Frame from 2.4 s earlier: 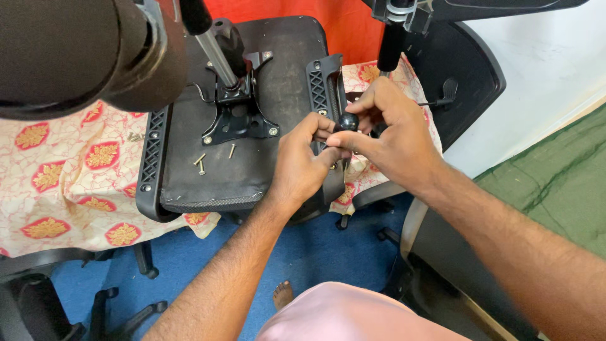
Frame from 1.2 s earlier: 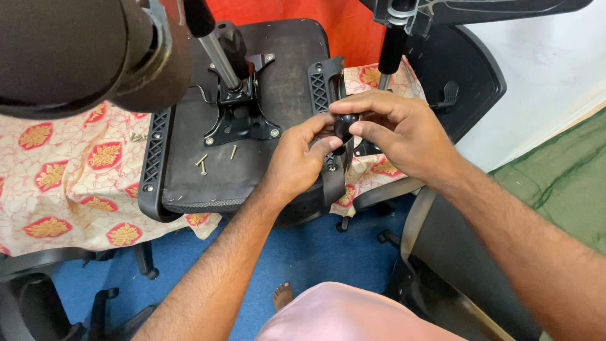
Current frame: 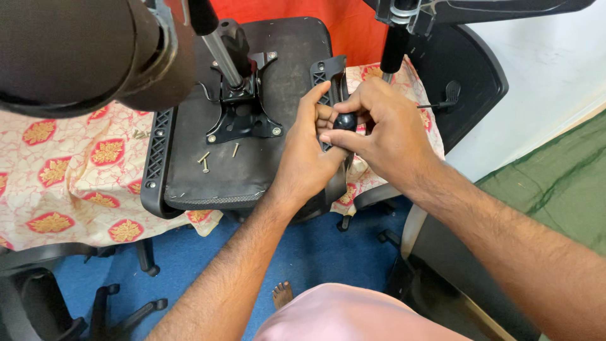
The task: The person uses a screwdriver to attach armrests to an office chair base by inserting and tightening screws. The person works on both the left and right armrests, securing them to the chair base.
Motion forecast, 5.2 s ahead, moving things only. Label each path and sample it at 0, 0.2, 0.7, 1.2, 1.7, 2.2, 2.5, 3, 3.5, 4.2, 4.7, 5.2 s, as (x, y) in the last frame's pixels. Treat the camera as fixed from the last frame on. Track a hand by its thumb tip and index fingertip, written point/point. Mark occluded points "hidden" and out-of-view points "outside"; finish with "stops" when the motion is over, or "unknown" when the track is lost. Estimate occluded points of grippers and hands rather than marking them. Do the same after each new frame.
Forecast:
left hand: (346, 143)/(326, 87) (349, 142)/(329, 89) (340, 139)/(343, 103) (350, 143)/(343, 118) (345, 145)/(332, 123) (332, 148)/(339, 120) (342, 152)/(335, 126) (344, 148)/(331, 131) (342, 148)/(343, 120) (346, 145)/(339, 129) (342, 147)/(340, 134) (343, 147)/(342, 127)
right hand: (326, 139)/(346, 110) (338, 138)/(355, 112) (349, 130)/(336, 109) (334, 139)/(347, 115) (347, 135)/(329, 111) (335, 141)/(347, 116) (330, 143)/(348, 120) (347, 140)/(329, 117) (336, 147)/(354, 119) (355, 131)/(332, 115) (350, 136)/(339, 117) (346, 143)/(345, 118)

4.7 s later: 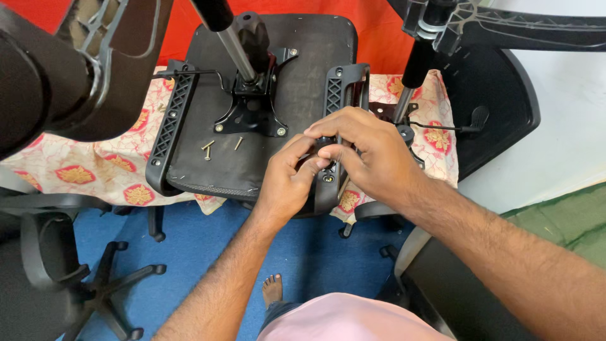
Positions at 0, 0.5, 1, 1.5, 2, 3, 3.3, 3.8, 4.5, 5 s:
black-handled screwdriver: (326, 145) (329, 148) (335, 159) (319, 135) (268, 116) (230, 113) (246, 131) (234, 64) outside (309, 29)
brass-coloured screw: (239, 143) (239, 143) (239, 143) (239, 143) (239, 143) (228, 140) (238, 141) (270, 121) (302, 111) (302, 108)
black five-star chair base with casters: (104, 43) (104, 43) (104, 43) (104, 43) outside (79, 23) stops
left hand: (325, 160)/(325, 146) (324, 160)/(328, 140) (322, 166)/(336, 146) (273, 118)/(230, 53) (109, 65)/(12, 12) (219, 145)/(213, 134) (223, 139)/(223, 132) (261, 118)/(260, 115) (298, 108)/(299, 102) (300, 106)/(299, 99)
right hand: (325, 152)/(314, 132) (318, 158)/(320, 133) (318, 169)/(335, 146) (298, 124)/(304, 121) (247, 96)/(258, 97) (216, 101)/(228, 100) (235, 118)/(246, 116) (241, 32)/(263, 39) outside outside

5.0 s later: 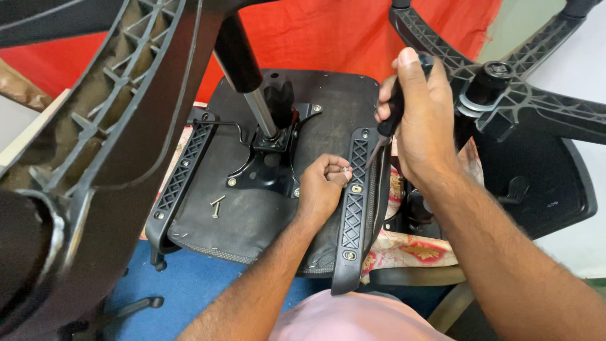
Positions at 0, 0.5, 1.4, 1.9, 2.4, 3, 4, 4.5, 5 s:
black-handled screwdriver: (392, 118) (389, 118) (390, 112) (384, 116) (383, 111) (385, 117) (370, 148) (379, 144) (385, 150)
brass-coloured screw: (347, 170) (347, 169) (351, 173) (353, 172) (361, 178) (364, 179) (366, 189) stops
left hand: (349, 174)/(348, 166) (351, 171)/(348, 162) (355, 172)/(351, 167) (355, 172)/(352, 167) (359, 176)/(366, 166) (369, 176)/(366, 169) (366, 191)/(361, 186) (366, 189)/(361, 187) (356, 179)/(355, 168)
right hand: (410, 54)/(396, 70) (406, 63)/(388, 76) (401, 66)/(384, 81) (398, 71)/(382, 90) (402, 69)/(384, 89) (406, 70)/(379, 92) (367, 129)/(365, 102) (375, 126)/(383, 101) (379, 135)/(390, 112)

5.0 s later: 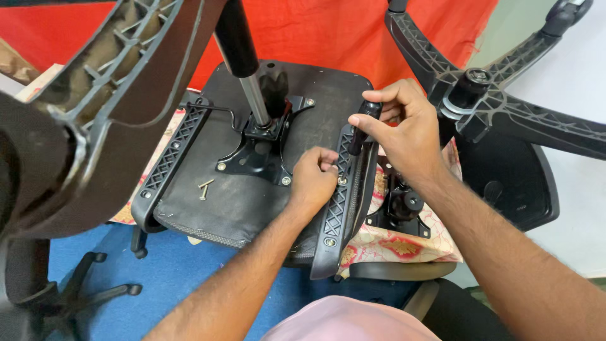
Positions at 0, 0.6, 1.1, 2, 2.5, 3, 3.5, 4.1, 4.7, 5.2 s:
black-handled screwdriver: (360, 135) (353, 129) (361, 128) (370, 118) (366, 126) (363, 126) (365, 126) (373, 141) (357, 139) (346, 133)
left hand: (334, 166)/(335, 155) (354, 140)/(345, 113) (359, 138)/(345, 108) (365, 134)/(352, 100) (361, 135)/(354, 105) (361, 138)/(346, 104) (365, 151)/(354, 133) (359, 153)/(363, 124) (374, 150)/(362, 131) (364, 146)/(362, 124)
right hand: (355, 121)/(366, 100) (360, 120)/(352, 95) (375, 117)/(372, 100) (370, 117)/(378, 95) (375, 115)/(373, 97) (374, 116)/(371, 99) (357, 131)/(377, 107) (373, 127)/(390, 110) (358, 124)/(360, 112) (343, 120)/(345, 106)

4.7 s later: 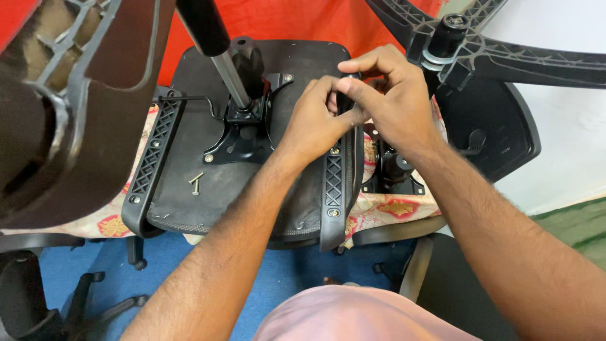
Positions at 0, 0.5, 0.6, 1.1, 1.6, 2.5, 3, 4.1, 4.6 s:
black-handled screwdriver: (345, 100) (333, 96) (335, 94) (338, 91) (340, 90) (378, 86) (398, 112) (409, 139) (400, 158)
left hand: (362, 109)/(348, 93) (352, 107)/(346, 86) (349, 106)/(346, 84) (344, 106)/(342, 85) (349, 112)/(339, 95) (333, 136)/(329, 131) (341, 152)/(333, 144) (343, 150)/(337, 144) (344, 148)/(340, 144)
right hand: (343, 84)/(343, 71) (328, 82)/(328, 67) (338, 72)/(331, 56) (344, 80)/(336, 59) (338, 82)/(333, 54) (392, 64)/(398, 33) (422, 93)/(434, 74) (440, 125)/(456, 121) (436, 149)/(445, 153)

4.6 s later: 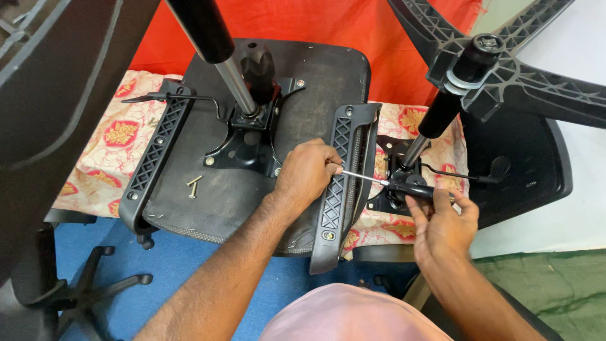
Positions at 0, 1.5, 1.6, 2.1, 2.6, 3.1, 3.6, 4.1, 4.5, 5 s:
black-handled screwdriver: (401, 187) (410, 167) (410, 168) (410, 179) (408, 173) (407, 177) (383, 171) (341, 164) (321, 172) (363, 170)
brass-coloured screw: (338, 170) (339, 167) (340, 167) (340, 168) (341, 164) (340, 165) (295, 169) (276, 198) (290, 187) (307, 173)
left hand: (341, 168)/(338, 163) (341, 168)/(336, 164) (341, 168)/(337, 164) (340, 170)/(335, 166) (342, 170)/(337, 164) (341, 166)/(336, 161) (293, 165)/(287, 163) (272, 188)/(265, 181) (279, 207)/(264, 197) (310, 160)/(301, 159)
right hand: (441, 185)/(451, 189) (443, 167)/(473, 171) (444, 166)/(471, 168) (449, 172)/(466, 177) (447, 170)/(468, 174) (448, 173)/(462, 178) (423, 166)/(424, 166) (362, 159)/(374, 144) (339, 167)/(354, 150) (387, 168)/(407, 154)

